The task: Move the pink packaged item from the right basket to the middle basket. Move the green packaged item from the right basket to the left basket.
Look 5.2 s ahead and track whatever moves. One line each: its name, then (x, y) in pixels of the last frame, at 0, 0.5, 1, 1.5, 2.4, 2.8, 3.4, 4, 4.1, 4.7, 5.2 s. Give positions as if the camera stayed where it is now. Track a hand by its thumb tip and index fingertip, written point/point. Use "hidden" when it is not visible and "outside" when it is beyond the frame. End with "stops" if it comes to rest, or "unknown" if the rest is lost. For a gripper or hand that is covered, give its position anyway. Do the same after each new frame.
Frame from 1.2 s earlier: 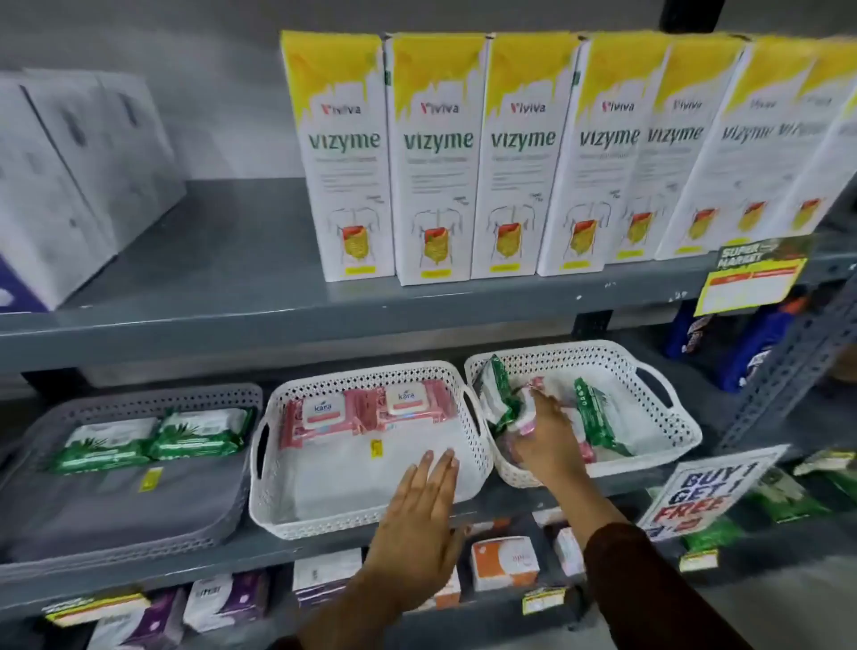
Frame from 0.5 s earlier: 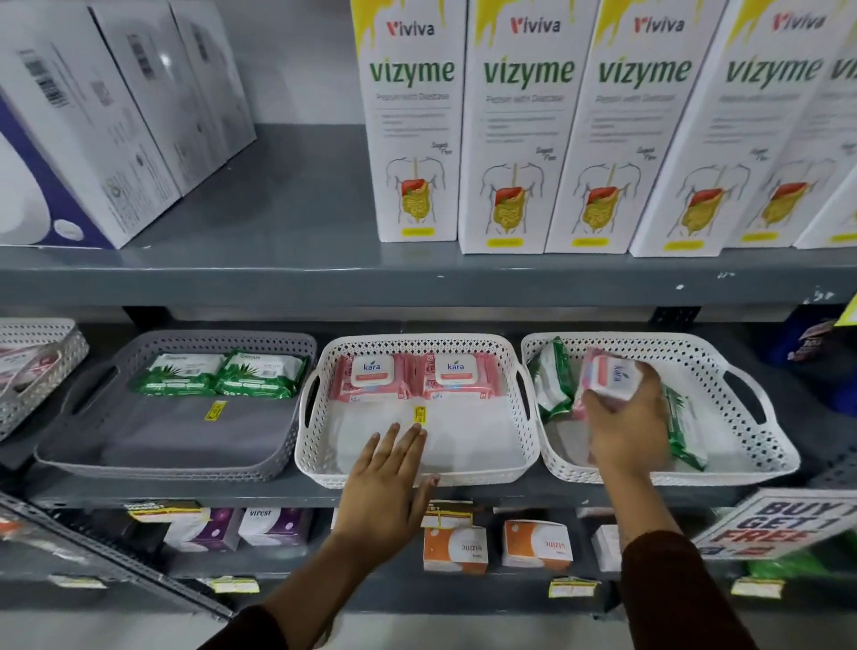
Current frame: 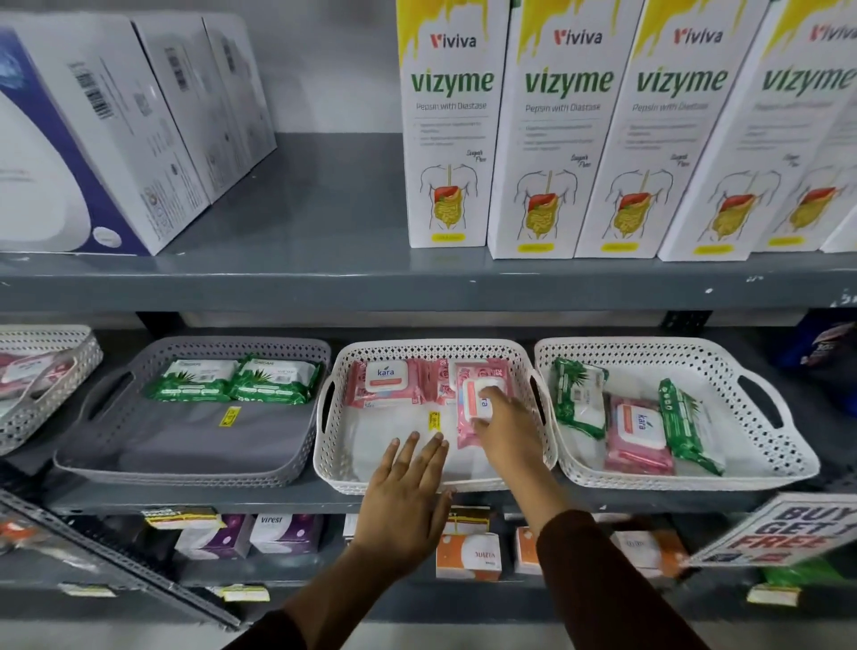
pink Kara wipes pack: (639, 434) (630, 415) (633, 367) (398, 403) (402, 411) stops
green and white wipes pack: (690, 425) (690, 425) (690, 425) (690, 425) (702, 416) (661, 391) (265, 381) (269, 406) stops
green and white wipes pack: (580, 397) (580, 397) (580, 397) (580, 397) (580, 397) (580, 397) (580, 397) (580, 397) (580, 397) (582, 380) (586, 361)
left hand: (449, 489)/(444, 445) (504, 491)/(490, 439) (440, 482)/(428, 433) (392, 466)/(371, 426) (524, 473)/(504, 422) (495, 471)/(475, 421) (221, 468)/(206, 430) (273, 465)/(251, 423) (323, 467)/(304, 419) (410, 465)/(387, 425) (396, 471)/(364, 421)
right hand: (477, 419)/(481, 391) (609, 435)/(636, 434) (609, 384)/(660, 372) (396, 420)/(400, 387) (663, 440)/(706, 420) (635, 407)/(675, 400) (260, 414)/(274, 386) (313, 398)/(315, 378) (389, 388)/(389, 370) (552, 401)/(573, 387) (560, 385)/(610, 370)

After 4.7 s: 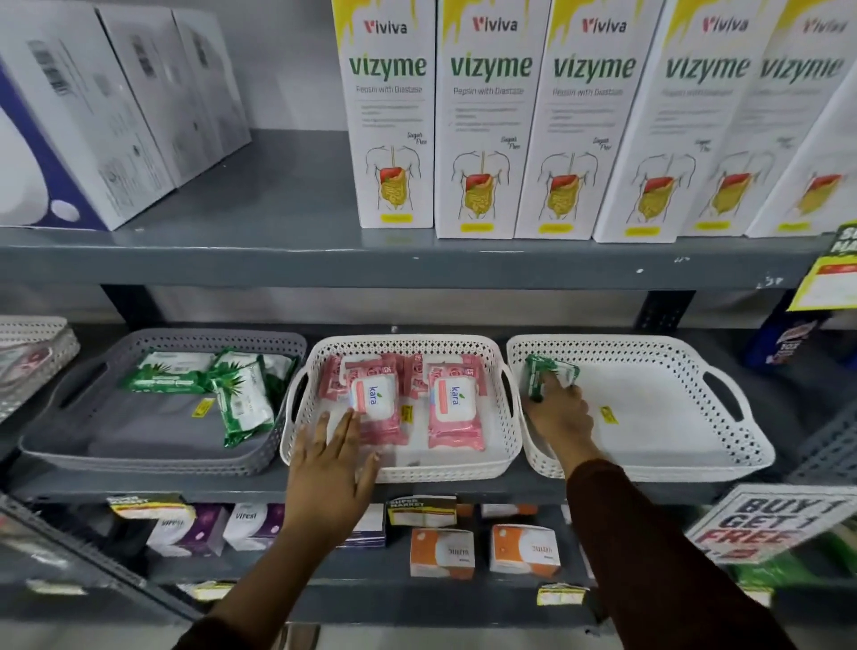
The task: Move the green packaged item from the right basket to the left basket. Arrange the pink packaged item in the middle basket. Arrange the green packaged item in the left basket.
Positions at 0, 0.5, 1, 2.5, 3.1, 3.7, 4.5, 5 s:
pink Kara wipes pack: (454, 406) (454, 406) (454, 406) (449, 419) (432, 414) stops
pink Kara wipes pack: (376, 403) (376, 403) (376, 403) (375, 427) (371, 414) (318, 411) stops
green and white wipes pack: (242, 398) (242, 398) (242, 398) (242, 398) (242, 398) (221, 394) (209, 406) (227, 409)
green and white wipes pack: (550, 375) (553, 355) (241, 357) (157, 398) (157, 398) (145, 411) (125, 406) (155, 406)
left hand: (375, 453)/(355, 415) (359, 457)/(330, 409) (159, 458)/(143, 430) (367, 439)/(352, 415) (365, 429)/(357, 392) (135, 430)/(174, 385) (143, 390)/(154, 369) (171, 378)/(182, 356)
right hand: (521, 395)/(543, 382) (527, 378)/(575, 363) (227, 397)/(253, 357) (434, 437)/(443, 398) (443, 422)/(424, 394) (191, 410)/(233, 382) (192, 403)/(202, 375) (206, 376)/(227, 354)

